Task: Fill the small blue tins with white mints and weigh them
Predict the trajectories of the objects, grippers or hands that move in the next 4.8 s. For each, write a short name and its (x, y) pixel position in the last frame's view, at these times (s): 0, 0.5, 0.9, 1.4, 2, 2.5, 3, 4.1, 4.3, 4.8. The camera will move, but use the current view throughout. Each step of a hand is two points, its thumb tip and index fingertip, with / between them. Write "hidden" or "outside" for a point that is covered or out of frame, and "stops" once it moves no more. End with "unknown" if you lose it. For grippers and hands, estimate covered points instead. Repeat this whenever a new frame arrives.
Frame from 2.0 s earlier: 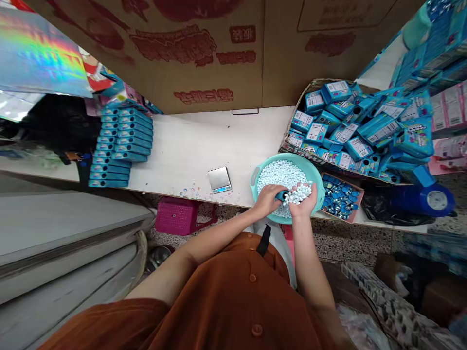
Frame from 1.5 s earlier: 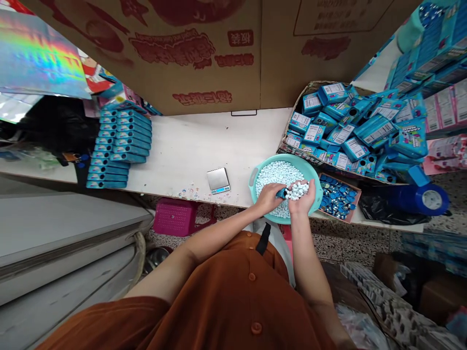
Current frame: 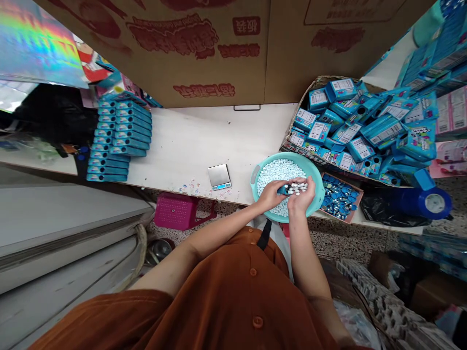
small blue tin: (284, 189) (285, 188) (285, 188) (287, 187) (285, 185) (277, 179) (275, 185) (281, 194) stops
left hand: (287, 195)/(291, 183) (287, 193)/(291, 182) (287, 194)/(292, 182) (288, 192)/(292, 181) (284, 190)/(283, 179) (278, 185)/(276, 175) (275, 191)/(274, 180) (283, 201)/(289, 189) stops
right hand: (311, 178)/(301, 183) (313, 176)/(301, 184) (315, 175)/(299, 183) (324, 176)/(305, 181) (293, 183)/(295, 179) (271, 194)/(278, 187) (298, 181)/(293, 186) (307, 183)/(299, 186) (310, 182)/(301, 185) (314, 184)/(300, 184)

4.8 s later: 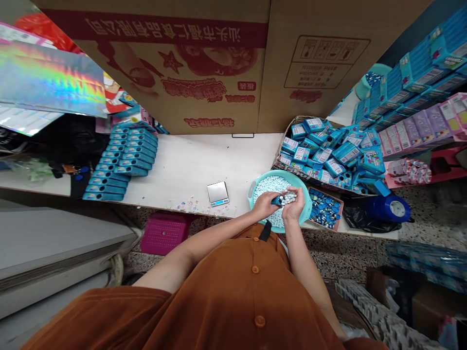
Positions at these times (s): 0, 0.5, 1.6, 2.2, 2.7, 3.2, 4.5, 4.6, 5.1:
handful of white mints: (288, 198) (288, 196) (289, 196) hidden hidden hidden hidden hidden (302, 200)
left hand: (281, 206)/(284, 195) (281, 206)/(284, 195) (283, 207)/(283, 195) (283, 208)/(285, 198) (285, 207)/(285, 196) (287, 208)/(288, 198) (275, 203)/(272, 195) (275, 202)/(273, 194) (281, 205)/(284, 196)
right hand: (301, 189)/(291, 191) (304, 190)/(291, 190) (301, 191)/(287, 191) (299, 192)/(285, 190) (303, 189)/(291, 191) (302, 191)/(293, 193) (276, 197)/(276, 203) (281, 193)/(280, 200) (313, 191)/(304, 194)

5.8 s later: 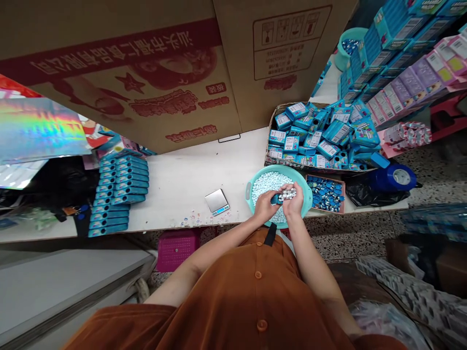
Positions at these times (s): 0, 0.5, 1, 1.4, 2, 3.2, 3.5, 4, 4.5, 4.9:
small blue tin: (277, 199) (277, 198) (280, 193) (279, 192) (272, 189) (297, 206) (298, 208) (294, 206) (285, 202) (287, 200)
left hand: (279, 203)/(282, 194) (279, 203)/(280, 194) (280, 199)/(276, 190) (280, 197)/(276, 186) (273, 196)/(273, 185) (260, 204)/(257, 198) (257, 202)/(256, 199) (265, 206)/(263, 198) (278, 214)/(279, 186) (280, 207)/(279, 189)
right hand: (296, 183)/(291, 191) (303, 179)/(299, 193) (316, 192)/(314, 203) (316, 193)/(313, 204) (308, 194)/(305, 204) (292, 213)/(299, 207) (295, 212)/(303, 207) (291, 211)/(296, 206) (280, 208)/(284, 197) (282, 208)/(283, 200)

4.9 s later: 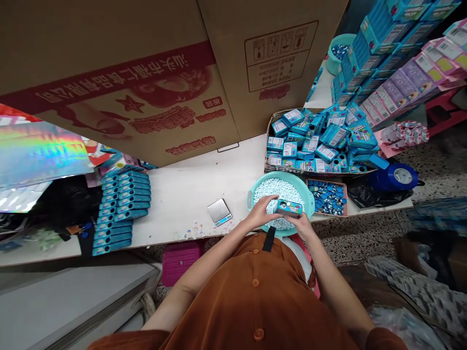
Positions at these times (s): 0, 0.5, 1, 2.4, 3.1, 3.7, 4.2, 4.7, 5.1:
small blue tin: (289, 208) (272, 210) (244, 180) (250, 166) stops
small blue tin: hidden hidden (289, 161) (294, 148) (279, 175) (266, 205) (273, 210) (274, 208) (274, 205)
left hand: (283, 216)/(280, 197) (274, 213)/(268, 212) (246, 184)/(241, 179) (296, 157)/(288, 145) (281, 183)/(278, 172) (267, 211)/(266, 200) (270, 215)/(279, 203) (274, 213)/(277, 200) (275, 212)/(278, 200)
right hand: (285, 216)/(285, 207) (288, 216)/(289, 210) (291, 211)/(291, 211) (277, 194)/(276, 193) (269, 204)/(273, 204) (291, 187)/(291, 193) (300, 189)/(297, 195) (299, 189)/(293, 192) (300, 188)/(293, 189)

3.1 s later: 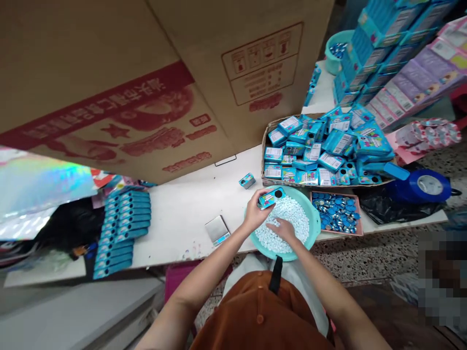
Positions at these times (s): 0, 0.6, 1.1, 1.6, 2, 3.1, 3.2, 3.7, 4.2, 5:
small blue tin: (270, 198) (259, 231) (267, 239) (267, 236) (267, 234) (268, 236) (269, 237) (272, 240) (266, 232) (247, 234)
left hand: (275, 205)/(271, 193) (261, 237)/(260, 224) (265, 243)/(274, 229) (270, 240)/(272, 225) (270, 240)/(272, 225) (277, 241)/(273, 224) (277, 241)/(273, 225) (279, 243)/(275, 230) (275, 237)/(267, 226) (255, 237)/(247, 229)
right hand: (268, 224)/(274, 223) (289, 208)/(289, 214) (297, 214)/(294, 220) (295, 214)/(289, 218) (296, 214)/(288, 215) (301, 214)/(283, 220) (301, 215)/(282, 220) (299, 219)/(285, 221) (308, 211)/(297, 211) (269, 226)/(273, 227)

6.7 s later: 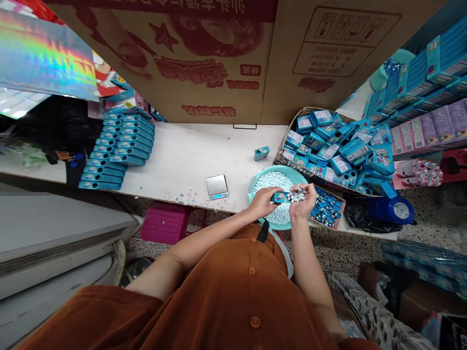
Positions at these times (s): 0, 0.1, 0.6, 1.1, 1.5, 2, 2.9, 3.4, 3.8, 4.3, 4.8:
small blue tin: (281, 197) (280, 196) (280, 197) (281, 199) (283, 202) (283, 203) (274, 197) (266, 191) (271, 195) (279, 200) (280, 202)
left hand: (279, 202)/(286, 191) (279, 203)/(285, 191) (281, 203)/(285, 192) (283, 207)/(283, 193) (282, 208)/(286, 197) (286, 210)/(284, 198) (279, 203)/(276, 193) (269, 197)/(265, 187) (272, 201)/(272, 190) (277, 205)/(284, 195) (280, 207)/(285, 196)
right hand: (312, 185)/(302, 191) (312, 185)/(303, 191) (313, 185)/(300, 190) (316, 189)/(300, 190) (318, 191)/(301, 190) (319, 195)/(300, 190) (291, 197)/(291, 193) (273, 197)/(275, 201) (301, 188)/(297, 191) (313, 186)/(304, 192) (317, 184)/(305, 195)

